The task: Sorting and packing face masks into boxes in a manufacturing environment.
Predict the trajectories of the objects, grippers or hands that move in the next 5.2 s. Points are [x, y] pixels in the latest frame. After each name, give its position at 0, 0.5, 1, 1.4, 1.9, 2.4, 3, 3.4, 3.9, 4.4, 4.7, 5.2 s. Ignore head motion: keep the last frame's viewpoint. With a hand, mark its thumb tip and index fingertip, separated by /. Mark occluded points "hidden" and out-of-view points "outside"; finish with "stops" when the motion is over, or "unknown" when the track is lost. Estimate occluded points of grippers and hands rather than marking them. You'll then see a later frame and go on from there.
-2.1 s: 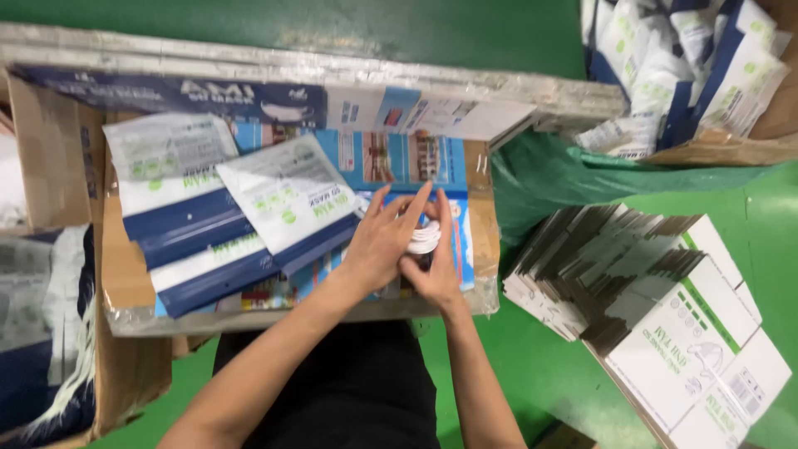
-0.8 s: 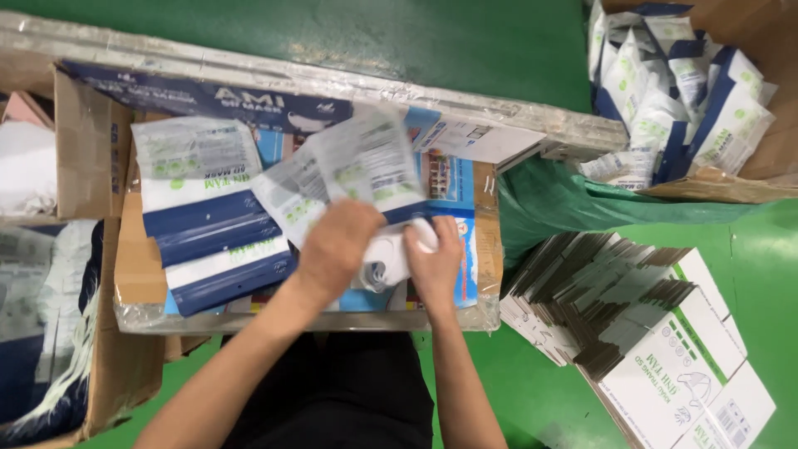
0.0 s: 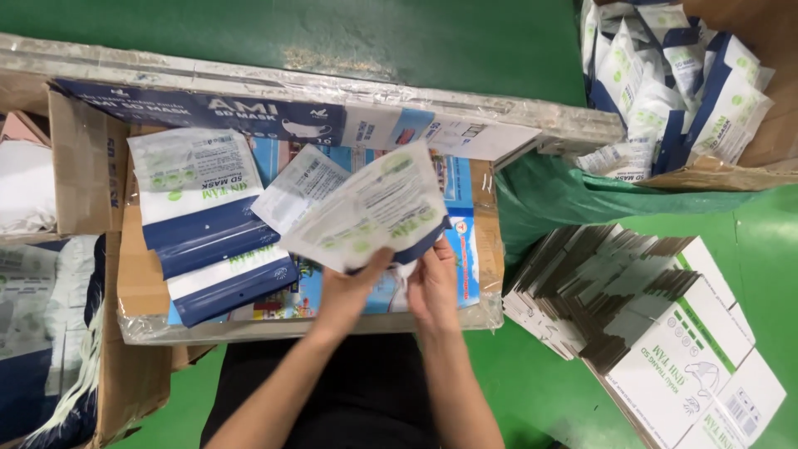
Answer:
white and navy mask pouch: [372, 210] [317, 174] [408, 269] [398, 266] [739, 97] stops
white and navy mask pouch: [299, 190] [299, 190] [299, 190] [299, 190] [299, 190] [299, 190] [299, 190] [314, 196] [304, 192] [369, 196] [348, 204] [340, 189]
stack of white face masks: hidden hidden hidden outside outside [380, 197] [406, 241] [497, 268] [364, 243] [374, 275] [360, 287] hidden
left hand: [386, 252]/[380, 231] [342, 221]/[341, 209] [380, 249]/[378, 237] [387, 274]/[379, 269] outside [371, 224]/[370, 167] [395, 258]/[399, 196] [361, 231]/[359, 208] [368, 239]/[356, 222] [370, 249]/[367, 241] [353, 242]/[352, 226] [355, 238]/[356, 224]
right hand: [411, 239]/[407, 226] [403, 249]/[394, 232] [432, 256]/[432, 240] [432, 247]/[438, 228] [494, 200]/[494, 164] [405, 213]/[418, 180] [401, 276]/[426, 210] [489, 236]/[477, 227] [382, 221]/[383, 207] [402, 225]/[412, 211] [384, 235]/[390, 217] [397, 248]/[396, 236]

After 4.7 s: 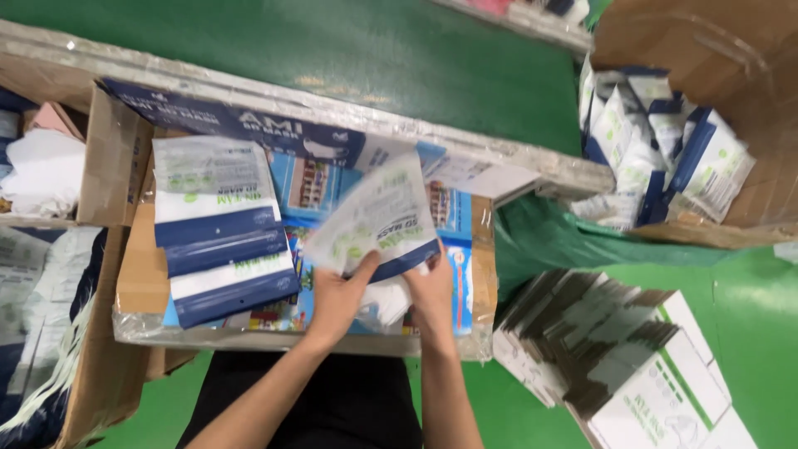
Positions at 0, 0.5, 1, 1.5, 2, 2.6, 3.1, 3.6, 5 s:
white and navy mask pouch: [378, 222] [370, 209] [403, 224] [394, 287] [397, 285] [705, 161] hidden hidden hidden
stack of white face masks: hidden outside outside outside outside outside [404, 226] [413, 296] [161, 185]
white and navy mask pouch: [214, 191] [214, 191] [214, 191] [214, 191] [214, 191] [214, 191] [214, 191] [214, 191] [196, 174]
left hand: [375, 259]/[374, 245] [378, 255]/[379, 243] [383, 273]/[361, 241] [361, 271]/[352, 268] [389, 276]/[383, 273] outside [395, 221]/[414, 189] [415, 266]/[425, 215] [156, 171]/[140, 166]
right hand: [402, 256]/[408, 241] [411, 270]/[410, 259] [442, 251]/[446, 235] [442, 266]/[442, 261] [429, 280]/[431, 272] [462, 237]/[458, 223] [444, 214]/[468, 178] [434, 257]/[471, 209] [292, 191]/[312, 177]

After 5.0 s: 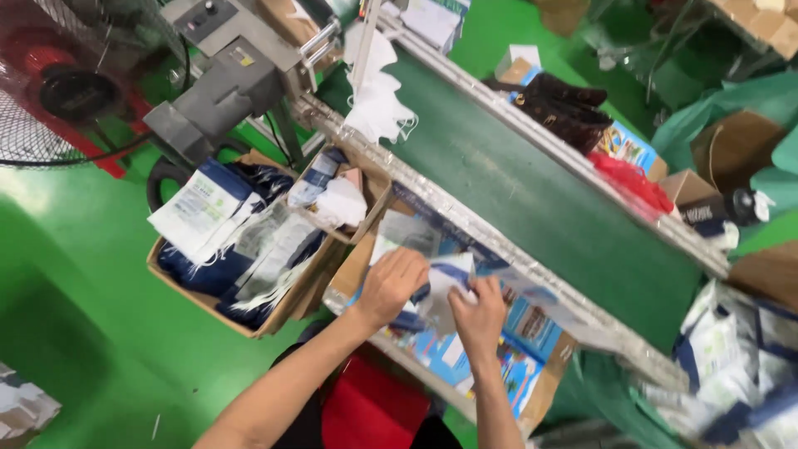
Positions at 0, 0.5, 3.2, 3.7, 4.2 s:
stack of white face masks: [443, 299] [6, 338] hidden hidden hidden
white and navy mask pouch: [424, 268] [160, 278] hidden hidden outside
left hand: [428, 277]/[426, 273] [145, 287]/[156, 270] unknown
right hand: [450, 291]/[464, 289] [199, 287]/[223, 258] outside outside outside

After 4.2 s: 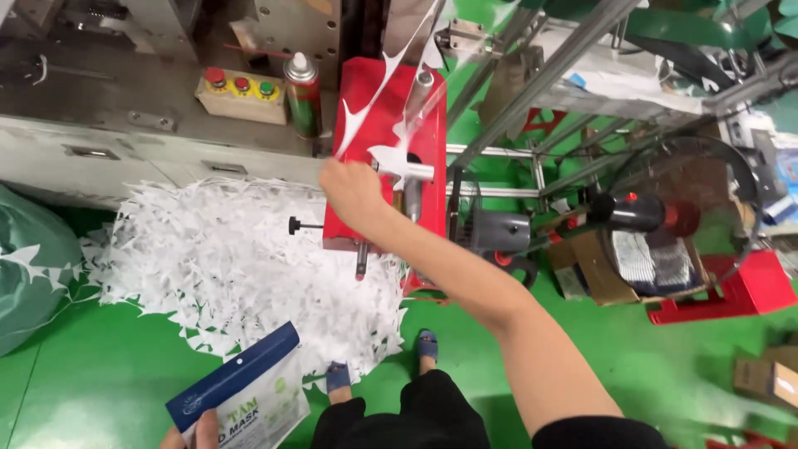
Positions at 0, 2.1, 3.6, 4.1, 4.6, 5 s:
white and navy mask pouch: [243, 397] hidden [371, 379] [385, 357] [397, 338] [405, 325]
strip of white scrap fabric: [355, 122] [539, 96] [384, 194] hidden hidden hidden
right hand: [337, 185]/[337, 187] [550, 131]/[539, 127] [321, 300]/[325, 297] [281, 349]/[285, 353] [385, 318]/[376, 302] [483, 349]/[483, 341]

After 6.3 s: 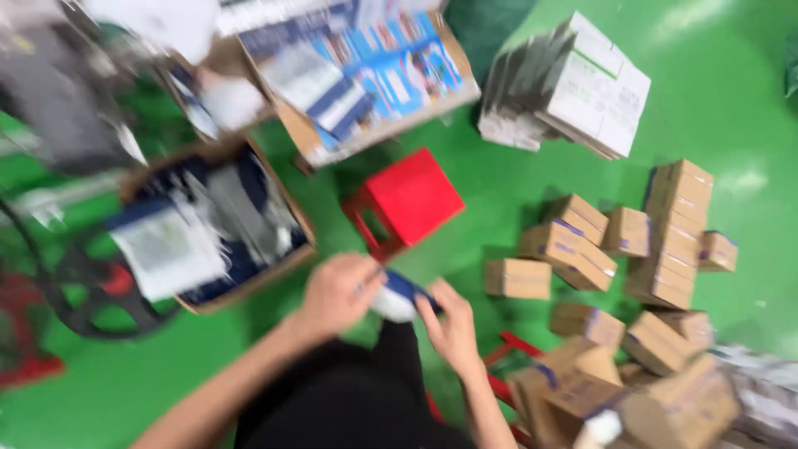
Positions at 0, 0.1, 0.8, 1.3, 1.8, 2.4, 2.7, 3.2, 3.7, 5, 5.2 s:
white and navy mask pouch: [399, 297] [398, 263] [458, 50] outside outside outside outside outside outside hidden hidden
bunch of white face masks: hidden hidden outside outside outside [371, 58] [382, 71] [335, 66] [298, 81] [288, 89] [280, 105]
left hand: [380, 280]/[373, 277] [395, 241]/[389, 238] [295, 72]/[278, 55] [172, 53]/[117, 67] [170, 54]/[116, 55] [348, 73]/[349, 73] [361, 74]/[373, 77] [341, 74]/[337, 71] [300, 79]/[292, 76] [294, 95]/[277, 96] [285, 107]/[264, 109]
right hand: [413, 297]/[419, 298] [430, 256]/[435, 256] [488, 27]/[487, 27] outside outside [384, 41]/[383, 40] [399, 65]/[392, 53] [360, 67]/[350, 57] outside outside outside

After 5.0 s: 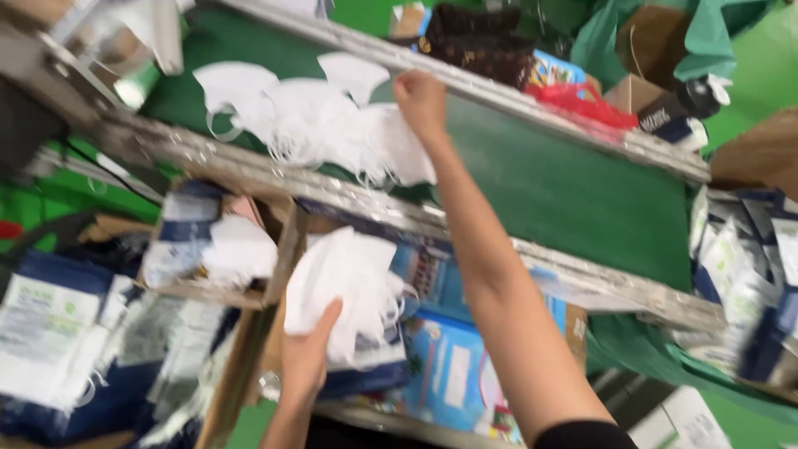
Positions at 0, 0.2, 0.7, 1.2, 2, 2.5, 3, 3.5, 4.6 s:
bunch of white face masks: [343, 289] [322, 295] [428, 293] [488, 356] [461, 375] [504, 375] [508, 370] [502, 380] [407, 334]
left hand: [339, 305]/[326, 286] [318, 309]/[302, 286] [405, 291]/[425, 292] [469, 364]/[488, 315] [451, 328]/[447, 319] [495, 357]/[497, 347] [496, 390]/[508, 317] [494, 366]/[494, 336] [354, 328]/[359, 317]
right hand: [396, 87]/[401, 84] [362, 74]/[378, 58] [460, 274]/[477, 238] [477, 374]/[512, 323] [462, 430]/[497, 395] [510, 385]/[522, 382] [500, 376]/[538, 347] [512, 389]/[543, 344] [414, 338]/[415, 321]

